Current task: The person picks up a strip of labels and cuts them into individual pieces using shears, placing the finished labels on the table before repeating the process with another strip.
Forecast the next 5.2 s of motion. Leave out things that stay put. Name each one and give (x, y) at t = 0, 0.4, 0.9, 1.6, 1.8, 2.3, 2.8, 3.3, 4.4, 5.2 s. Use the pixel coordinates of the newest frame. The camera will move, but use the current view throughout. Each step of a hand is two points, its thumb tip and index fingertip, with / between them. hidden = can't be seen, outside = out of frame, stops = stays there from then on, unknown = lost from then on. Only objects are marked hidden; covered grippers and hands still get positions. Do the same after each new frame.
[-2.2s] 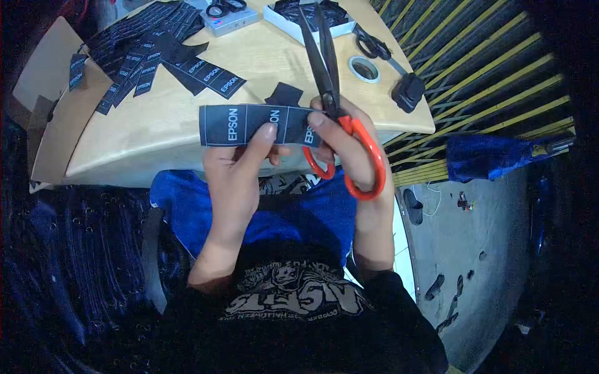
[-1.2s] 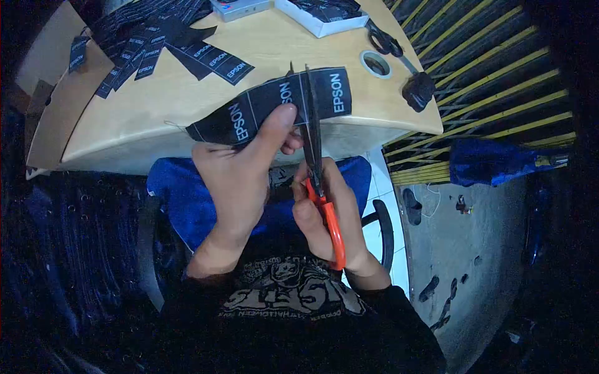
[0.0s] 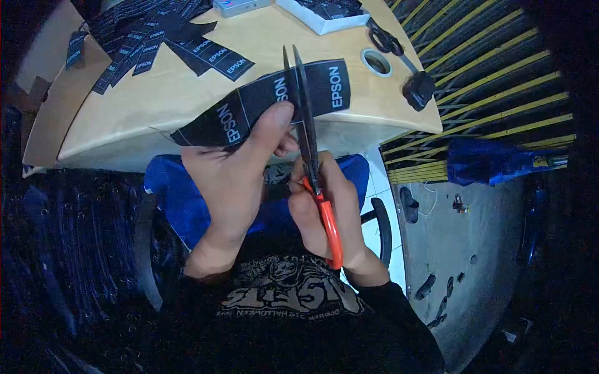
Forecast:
black EPSON label strip: (268, 100) (275, 102) (277, 104) (275, 107) (272, 108) (274, 112) (273, 110) (263, 102) (273, 114) (266, 111)
left hand: (281, 107)/(275, 106) (287, 115)/(281, 112) (287, 114)/(283, 114) (287, 117)/(281, 116) (283, 120)/(277, 117) (287, 123)/(280, 121) (285, 122)/(278, 117) (278, 108)/(271, 110) (287, 124)/(284, 127) (278, 119)/(273, 122)
right hand: (277, 202)/(298, 169) (278, 201)/(297, 159) (275, 206)/(293, 156) (276, 213)/(293, 152) (274, 218)/(292, 160) (292, 221)/(292, 160) (275, 220)/(293, 156) (283, 215)/(294, 180) (298, 221)/(287, 150) (288, 208)/(282, 145)

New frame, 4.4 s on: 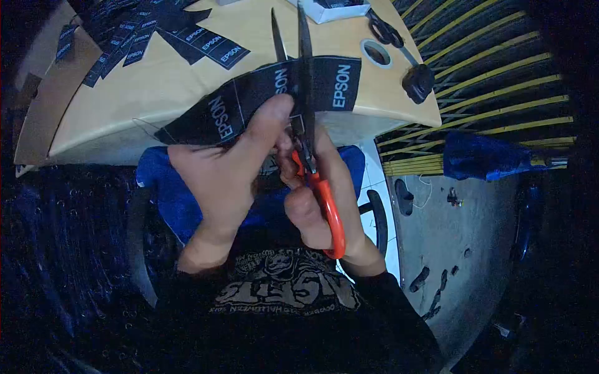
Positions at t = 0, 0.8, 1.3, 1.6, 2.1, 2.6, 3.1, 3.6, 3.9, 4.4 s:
orange-handled shears: (308, 159) (301, 153) (305, 148) (308, 148) (300, 150) (301, 176) (304, 187) (308, 172) stops
black EPSON label strip: (266, 93) (259, 90) (259, 90) (262, 89) (249, 91) (245, 82) (257, 101) (260, 105) (263, 106) (257, 106)
left hand: (281, 103)/(277, 107) (271, 98)/(265, 101) (280, 95)/(274, 99) (281, 99)/(273, 97) (273, 100)/(266, 101) (257, 88)/(254, 86) (272, 112)/(264, 108) (277, 113)/(270, 111) (280, 115)/(274, 111) (275, 112)/(268, 109)
right hand: (294, 205)/(280, 133) (282, 191)/(275, 128) (285, 186)/(279, 121) (298, 189)/(282, 118) (278, 193)/(276, 124) (260, 210)/(279, 158) (283, 223)/(283, 177) (264, 210)/(284, 149) (267, 216)/(289, 147) (255, 220)/(280, 146)

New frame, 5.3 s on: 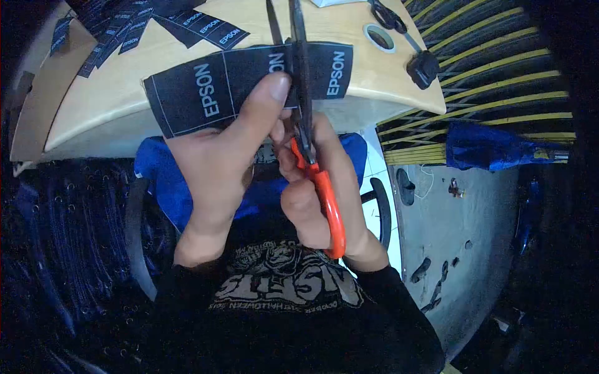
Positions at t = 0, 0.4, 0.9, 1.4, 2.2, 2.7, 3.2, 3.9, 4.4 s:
orange-handled shears: (308, 150) (307, 145) (304, 146) (301, 145) (289, 85) (295, 62) (289, 61) (316, 72) (351, 70)
black EPSON label strip: (252, 82) (253, 79) (249, 74) (242, 74) (238, 47) (242, 30) (233, 34) (245, 91) (278, 77)
left hand: (274, 81)/(270, 87) (276, 74)/(270, 78) (272, 69)/(266, 72) (270, 71)/(263, 78) (273, 43)/(271, 49) (276, 25)/(271, 29) (269, 28)/(263, 30) (273, 88)/(272, 88) (270, 86)/(277, 88)
right hand: (296, 202)/(277, 119) (292, 199)/(277, 114) (292, 192)/(275, 121) (299, 187)/(273, 120) (280, 90)/(271, 93) (287, 65)/(285, 80) (286, 58)/(283, 91) (295, 78)/(296, 88) (329, 74)/(327, 74)

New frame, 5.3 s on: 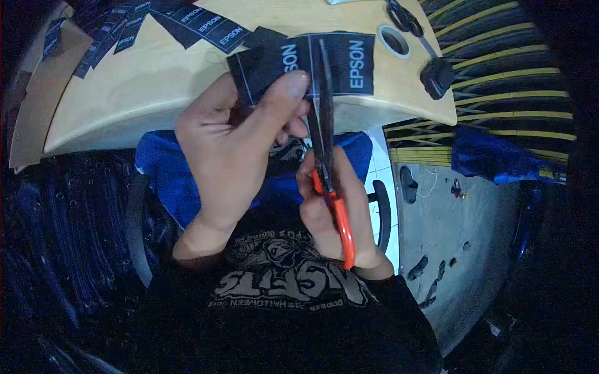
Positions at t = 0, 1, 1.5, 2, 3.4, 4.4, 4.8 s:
orange-handled shears: (326, 180) (321, 173) (320, 166) (316, 167) (309, 156) (310, 167) (308, 164)
black EPSON label strip: (302, 66) (297, 73) (293, 69) (287, 71) (277, 69) (265, 56) (264, 56)
left hand: (293, 78)/(293, 81) (285, 86)/(283, 88) (285, 86)/(283, 84) (274, 82)/(275, 87) (270, 88)/(272, 92) (262, 81)/(267, 83) (264, 81)/(269, 86)
right hand: (282, 208)/(306, 163) (275, 197)/(302, 146) (271, 210)/(298, 137) (268, 213)/(295, 143) (257, 205)/(286, 131) (257, 217)/(290, 149) (258, 211)/(288, 148)

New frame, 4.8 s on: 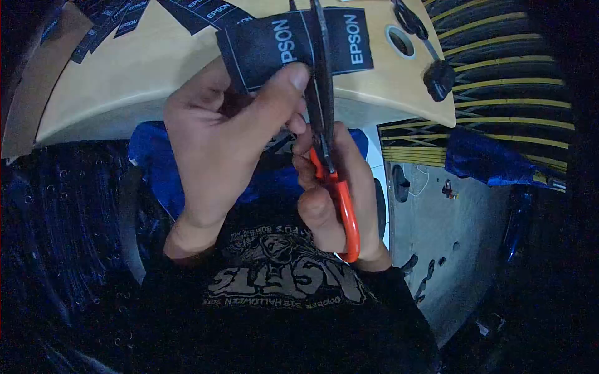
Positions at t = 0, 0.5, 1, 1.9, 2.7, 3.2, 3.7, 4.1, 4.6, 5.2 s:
orange-handled shears: (328, 159) (322, 162) (317, 167) (318, 150) (306, 137) (304, 130) (301, 124) (323, 119) (365, 141) (362, 148)
black EPSON label strip: (296, 44) (283, 41) (282, 44) (296, 61) (285, 59) (277, 50) (272, 45) (268, 46) (296, 32) (303, 30)
left hand: (295, 70)/(296, 76) (284, 68)/(286, 74) (283, 77)/(286, 75) (286, 65)/(288, 79) (280, 47)/(276, 60) (273, 35)/(273, 52) (278, 37)/(274, 61) (281, 37)/(276, 53) (282, 22)/outside (328, 66)/(327, 46)
right hand: (279, 206)/(304, 141) (272, 195)/(301, 142) (270, 200)/(297, 155) (282, 167)/(302, 148) (292, 143)/(289, 141) (287, 130)/(288, 137) (285, 122)/(296, 141) (318, 120)/(299, 132) (375, 144)/(335, 147) (369, 148)/(338, 151)

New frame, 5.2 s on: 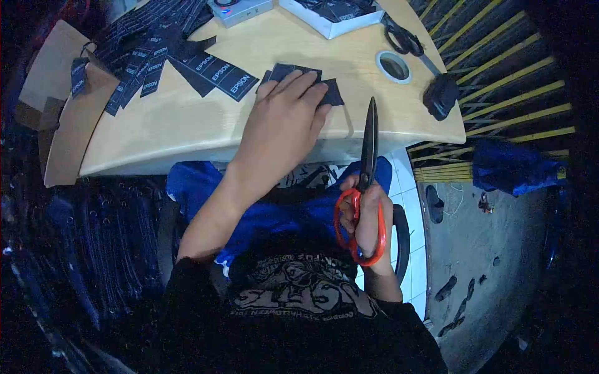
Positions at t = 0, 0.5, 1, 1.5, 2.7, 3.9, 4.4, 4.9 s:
orange-handled shears: (365, 181) (374, 180) (365, 166) (370, 194) (345, 195) (339, 215) (322, 243) (320, 241)
black EPSON label strip: (297, 79) (324, 90) (310, 197) (319, 192) (275, 184) (276, 169) (270, 169) (271, 173)
left hand: (324, 110)/(321, 90) (318, 125)/(339, 102) (320, 237)/(339, 233) (307, 207)/(309, 186) (289, 187)/(292, 185) (278, 183)/(285, 165) (273, 182)/(271, 178) (273, 186)/(270, 177)
right hand: (370, 181)/(345, 185) (374, 184)/(353, 187) (336, 177)/(336, 170) (318, 195)/(339, 178) (310, 219)/(330, 189) (301, 231)/(318, 206) (284, 262)/(302, 224) (281, 257)/(301, 223)

